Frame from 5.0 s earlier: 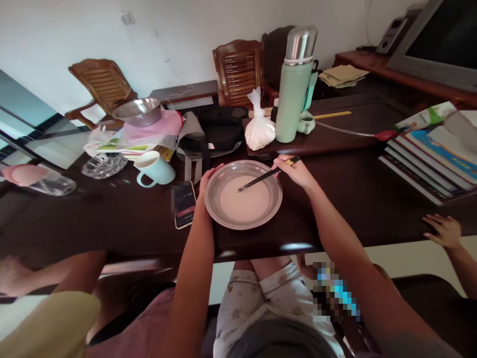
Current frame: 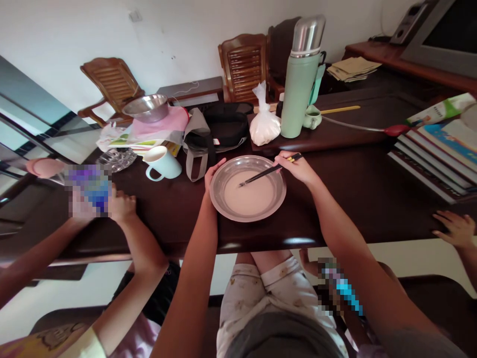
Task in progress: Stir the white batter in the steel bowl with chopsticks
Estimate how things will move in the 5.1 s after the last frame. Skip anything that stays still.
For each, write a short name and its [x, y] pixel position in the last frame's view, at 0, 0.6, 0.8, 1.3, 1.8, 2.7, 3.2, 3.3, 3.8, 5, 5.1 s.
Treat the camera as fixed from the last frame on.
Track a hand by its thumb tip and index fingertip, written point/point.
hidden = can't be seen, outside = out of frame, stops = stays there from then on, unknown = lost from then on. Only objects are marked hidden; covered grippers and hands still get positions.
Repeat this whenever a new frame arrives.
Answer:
pair of black chopsticks: [270, 170] [276, 173] [274, 169] [279, 174] [269, 173] [280, 172] [270, 175] [274, 169] [279, 174] [272, 176] [273, 172]

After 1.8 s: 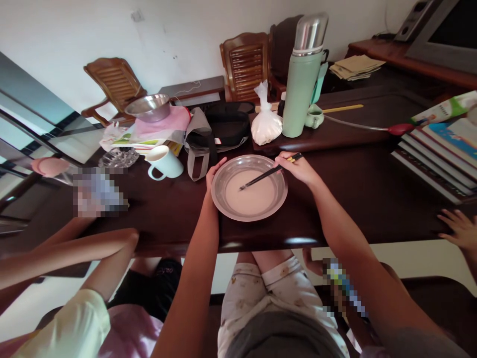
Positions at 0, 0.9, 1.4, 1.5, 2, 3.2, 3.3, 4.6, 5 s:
pair of black chopsticks: [271, 172] [282, 171] [271, 174] [276, 168] [280, 173] [273, 175] [274, 171] [277, 174] [271, 175]

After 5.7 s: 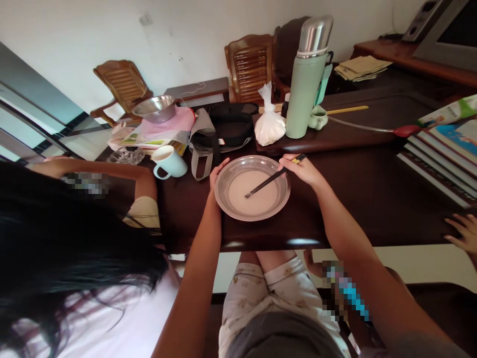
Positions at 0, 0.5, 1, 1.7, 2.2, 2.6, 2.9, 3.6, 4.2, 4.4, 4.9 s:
pair of black chopsticks: [275, 176] [279, 169] [283, 173] [284, 172] [272, 176] [271, 174] [275, 175] [273, 177] [283, 174] [275, 170] [285, 171]
right hand: [446, 220]/[430, 226] [464, 203]/[433, 226] [288, 155]/[286, 168] [286, 153]/[285, 167] [279, 161]/[278, 171] [278, 162]/[278, 170] [281, 159]/[281, 170] [279, 163]/[280, 172] [397, 210]/[378, 221] [411, 225]/[393, 230] [407, 222]/[394, 229]

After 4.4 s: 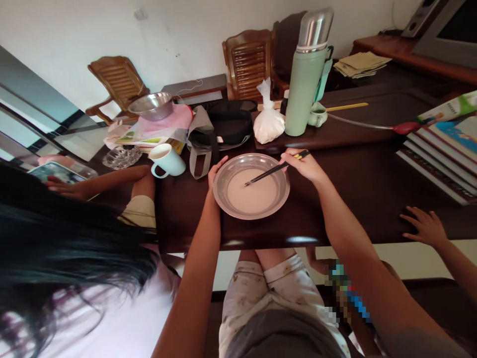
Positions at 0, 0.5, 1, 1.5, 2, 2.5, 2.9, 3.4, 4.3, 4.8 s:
pair of black chopsticks: [277, 168] [287, 169] [273, 170] [286, 167] [276, 173] [278, 166] [282, 166] [280, 174] [281, 167] [280, 174]
right hand: [415, 223]/[395, 228] [411, 220]/[397, 227] [409, 222]/[397, 227] [412, 220]/[402, 231] [404, 230]/[389, 225] [407, 227]/[392, 222] [410, 223]/[395, 223] [404, 232]/[391, 218] [410, 224]/[386, 217] [414, 232]/[389, 223]

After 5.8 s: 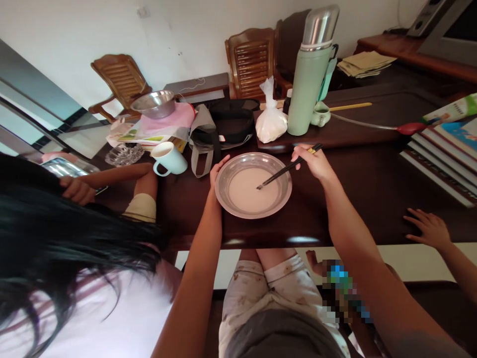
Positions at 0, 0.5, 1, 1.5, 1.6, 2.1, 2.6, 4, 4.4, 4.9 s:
pair of black chopsticks: [289, 167] [288, 170] [294, 161] [297, 171] [284, 170] [286, 164] [294, 167] [300, 162] [304, 165] [296, 168]
right hand: [293, 146]/[281, 157] [293, 149]/[291, 163] [301, 144]/[298, 158] [297, 148]/[296, 164] [291, 153]/[290, 165] [288, 150]/[286, 161] [295, 146]/[292, 162] [302, 143]/[300, 159] [303, 142]/[302, 160] [301, 146]/[300, 163]

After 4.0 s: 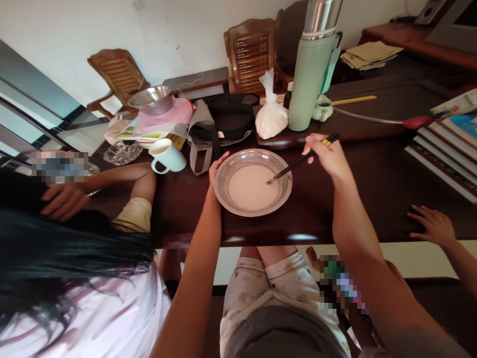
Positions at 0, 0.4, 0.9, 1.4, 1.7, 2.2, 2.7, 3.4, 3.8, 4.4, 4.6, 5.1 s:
pair of black chopsticks: [303, 159] [307, 161] [298, 166] [305, 164] [276, 165] [293, 160] [289, 168] [294, 162] [294, 164] [275, 165] [291, 166] [275, 169]
right hand: [305, 138]/[303, 156] [306, 137]/[304, 156] [303, 142]/[302, 160] [303, 140]/[301, 158] [281, 154]/[281, 164] [295, 142]/[292, 158] [291, 145]/[289, 162] [296, 141]/[293, 158] [295, 143]/[292, 159] [282, 154]/[282, 162] [292, 145]/[290, 161] [282, 154]/[282, 164]

